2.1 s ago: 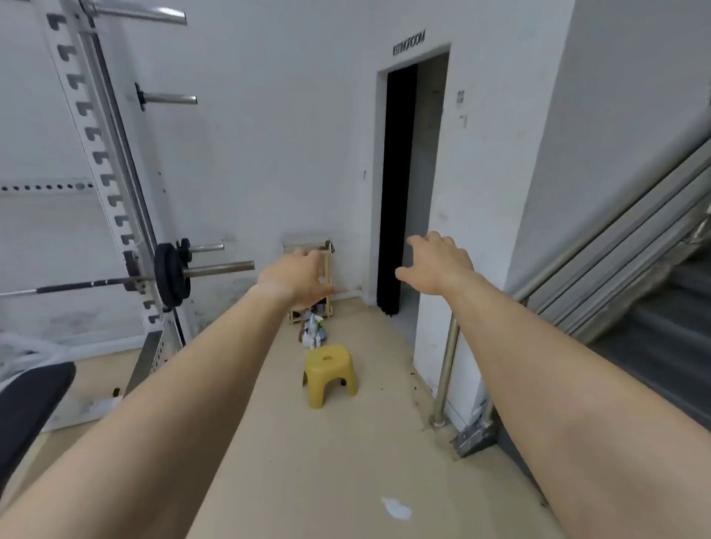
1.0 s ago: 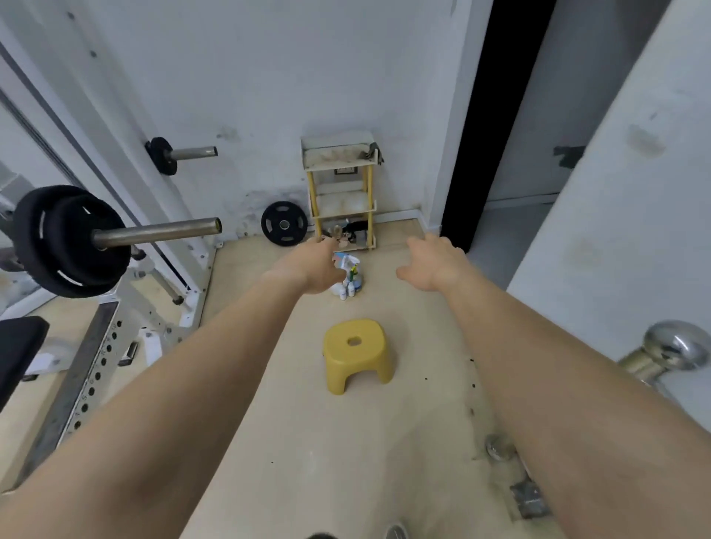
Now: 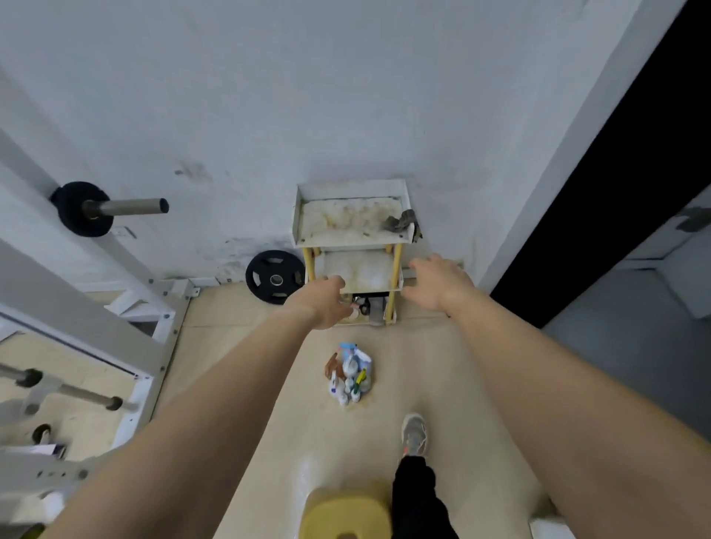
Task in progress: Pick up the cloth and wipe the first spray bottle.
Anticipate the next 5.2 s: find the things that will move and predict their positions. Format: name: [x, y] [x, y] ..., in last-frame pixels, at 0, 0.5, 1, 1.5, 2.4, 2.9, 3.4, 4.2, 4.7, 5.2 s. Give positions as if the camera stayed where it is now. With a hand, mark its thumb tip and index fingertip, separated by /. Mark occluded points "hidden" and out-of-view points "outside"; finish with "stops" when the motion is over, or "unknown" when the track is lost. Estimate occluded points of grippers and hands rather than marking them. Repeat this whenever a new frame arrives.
gray striped cloth: [402, 222] [407, 217] [411, 230] [354, 252] [350, 322] [353, 336] [350, 362] [360, 372] [371, 378] [374, 370]
left hand: [351, 305]/[340, 282] [400, 228]/[398, 221] [399, 227]/[399, 230] [349, 242]/[346, 236] [322, 311]/[326, 313] [344, 329]/[349, 334] [340, 353]/[348, 353] [347, 369]/[349, 356] [356, 371]/[356, 373] [369, 369]/[376, 372]
right hand: [403, 287]/[410, 265] [427, 222]/[425, 218] [420, 223]/[413, 226] [357, 223]/[362, 230] [354, 306]/[366, 312] [351, 327]/[353, 329] [356, 363]/[349, 353] [365, 365]/[360, 356] [367, 373]/[368, 369] [367, 368]/[367, 370]

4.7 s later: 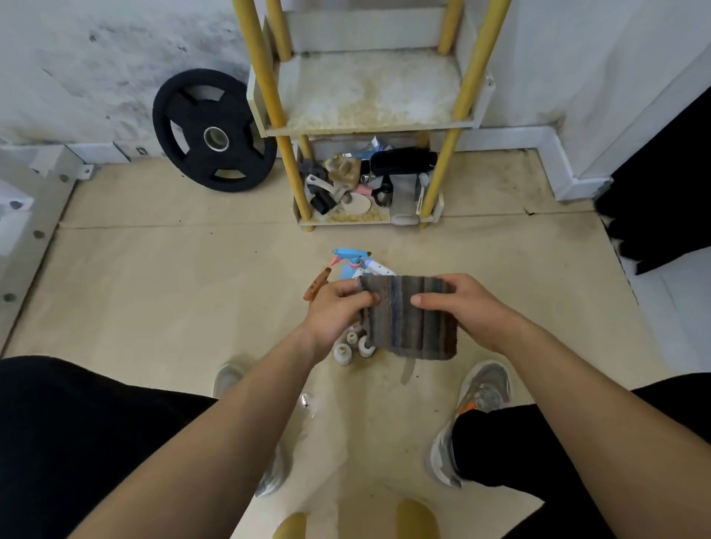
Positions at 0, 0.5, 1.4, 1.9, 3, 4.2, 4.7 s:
gray striped cloth: [408, 318] [415, 302] [436, 329] [436, 292] [381, 171] [353, 168] [368, 170]
blue-labeled spray bottle with yellow-green trigger: hidden hidden [383, 320] [394, 322] [344, 255] [337, 216] [350, 213]
left hand: [375, 302]/[373, 307] [407, 298]/[425, 305] [387, 318]/[375, 313] [392, 311]/[392, 311] [330, 194]/[325, 190] [319, 111]/[317, 126] [283, 97]/[307, 118]
right hand: [406, 306]/[406, 296] [406, 294]/[400, 299] [434, 318]/[434, 318] [437, 284]/[430, 279] [391, 175]/[385, 183] [361, 183]/[342, 147] [350, 180]/[353, 147]

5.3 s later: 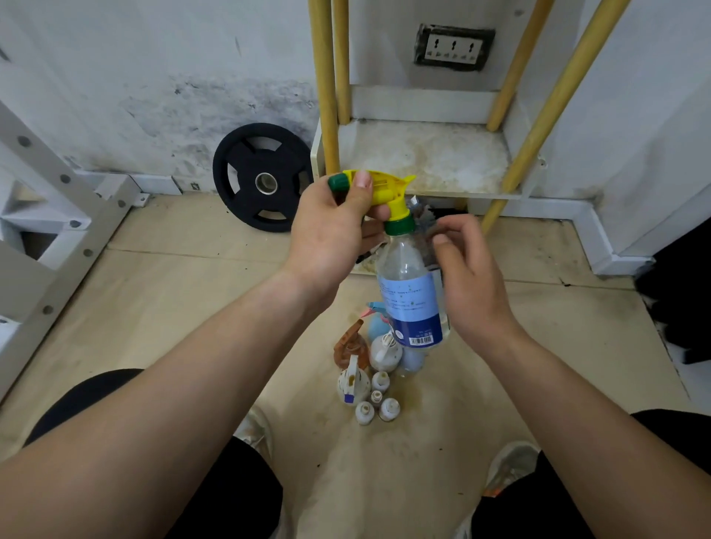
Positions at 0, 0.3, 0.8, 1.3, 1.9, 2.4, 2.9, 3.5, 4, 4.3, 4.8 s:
gray striped cloth: [431, 242] [404, 262] [431, 255] [471, 234] [482, 211] [451, 246] [427, 239] [461, 230] [441, 220] [425, 230] [425, 248]
blue-labeled spray bottle with yellow-green trigger: [408, 280] [393, 281] [412, 295] [427, 273] [441, 238] [425, 213] [394, 205] [425, 217] [414, 214] [398, 210] [389, 208]
left hand: [363, 173]/[385, 195] [364, 174]/[379, 197] [399, 195]/[413, 214] [426, 251]/[411, 235] [444, 276]/[425, 245] [407, 246]/[407, 231] [407, 241]/[412, 233] [412, 251]/[403, 239] [417, 238]/[396, 230] [405, 224]/[388, 222] [400, 219]/[403, 227]
right hand: [438, 234]/[431, 229] [392, 285]/[397, 267] [403, 251]/[408, 232] [441, 214]/[439, 215] [481, 192]/[477, 164] [448, 239]/[472, 202] [423, 248]/[433, 198] [453, 252]/[461, 180] [436, 263]/[436, 179] [418, 272]/[429, 195] [417, 281]/[426, 212]

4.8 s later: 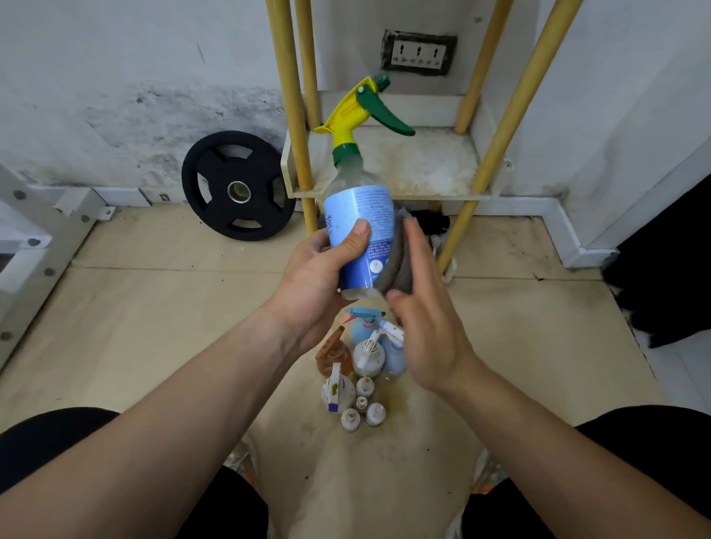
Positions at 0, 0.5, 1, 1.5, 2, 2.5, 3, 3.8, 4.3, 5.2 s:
gray striped cloth: [397, 256] [408, 277] [388, 250] [397, 240] [431, 243] [420, 238] [393, 240] [397, 255] [412, 236] [404, 234]
blue-labeled spray bottle with yellow-green trigger: [360, 217] [380, 225] [365, 234] [366, 235] [393, 249] [380, 236] [367, 234] [363, 225] [376, 237] [376, 242]
left hand: [370, 228]/[375, 235] [364, 248]/[374, 233] [379, 254]/[364, 237] [375, 257]/[373, 240] [378, 259]/[376, 240] [355, 247]/[379, 240] [372, 257]/[363, 235] [341, 238]/[349, 228] [387, 260]/[364, 231] [373, 257]/[379, 248]
right hand: [390, 289]/[396, 220] [402, 303]/[391, 224] [370, 277]/[387, 204] [383, 279]/[403, 204] [410, 260]/[432, 196] [406, 268]/[423, 189] [386, 282]/[404, 198] [387, 281]/[406, 210] [400, 248]/[426, 185] [395, 262]/[405, 190]

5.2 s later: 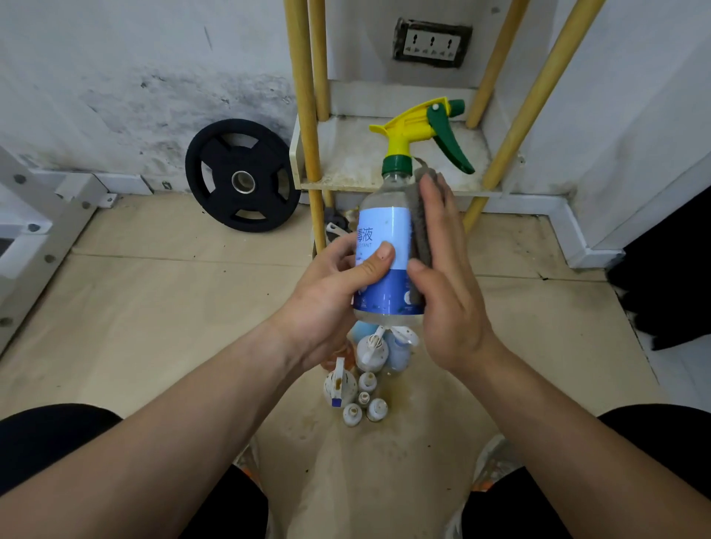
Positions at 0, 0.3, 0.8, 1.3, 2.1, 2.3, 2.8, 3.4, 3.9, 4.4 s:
gray striped cloth: [420, 228] [433, 231] [411, 237] [421, 240] [404, 220] [395, 223] [450, 230] [458, 269] [418, 196] [382, 251]
blue-labeled spray bottle with yellow-green trigger: [390, 236] [395, 239] [379, 235] [386, 223] [382, 219] [378, 226] [409, 249] [399, 266] [387, 270] [369, 287]
left hand: [387, 251]/[392, 242] [381, 249]/[375, 239] [382, 250]/[389, 235] [365, 229]/[386, 217] [396, 239]/[368, 189] [392, 239]/[372, 195] [370, 284]/[396, 213] [409, 318]/[397, 221] [412, 281]/[394, 219] [408, 298]/[392, 254]
right hand: [410, 257]/[423, 183] [422, 253]/[434, 183] [402, 263]/[413, 189] [407, 264]/[426, 191] [397, 248]/[411, 175] [395, 253]/[397, 183] [448, 233]/[437, 189] [441, 243]/[406, 213] [426, 232]/[423, 182] [384, 263]/[367, 211]

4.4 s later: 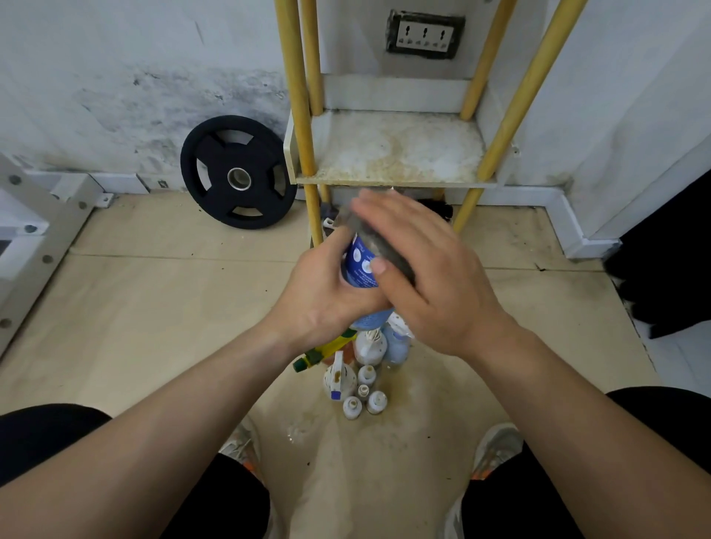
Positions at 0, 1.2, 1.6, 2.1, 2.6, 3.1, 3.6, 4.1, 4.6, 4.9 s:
gray striped cloth: [375, 241] [407, 234] [420, 228] [416, 232] [417, 224] [417, 210] [432, 209] [408, 219] [433, 237] [424, 274]
blue-labeled spray bottle with yellow-green trigger: [363, 278] [377, 262] [378, 282] [379, 270] [382, 273] [379, 263] [389, 254] [375, 263] [377, 260] [362, 286]
left hand: [402, 287]/[385, 244] [414, 297]/[394, 238] [390, 252]/[391, 238] [370, 269]/[378, 235] [373, 258]/[383, 236] [371, 257]/[374, 234] [364, 236]/[367, 207] [396, 261]/[361, 233] [382, 303]/[377, 210] [345, 316]/[389, 243]
right hand: [377, 253]/[360, 201] [409, 218]/[393, 191] [406, 232]/[434, 180] [408, 238]/[425, 193] [406, 238]/[428, 189] [403, 236]/[431, 178] [432, 220]/[453, 173] [399, 238]/[413, 175] [431, 217]/[418, 184] [367, 304]/[379, 244]

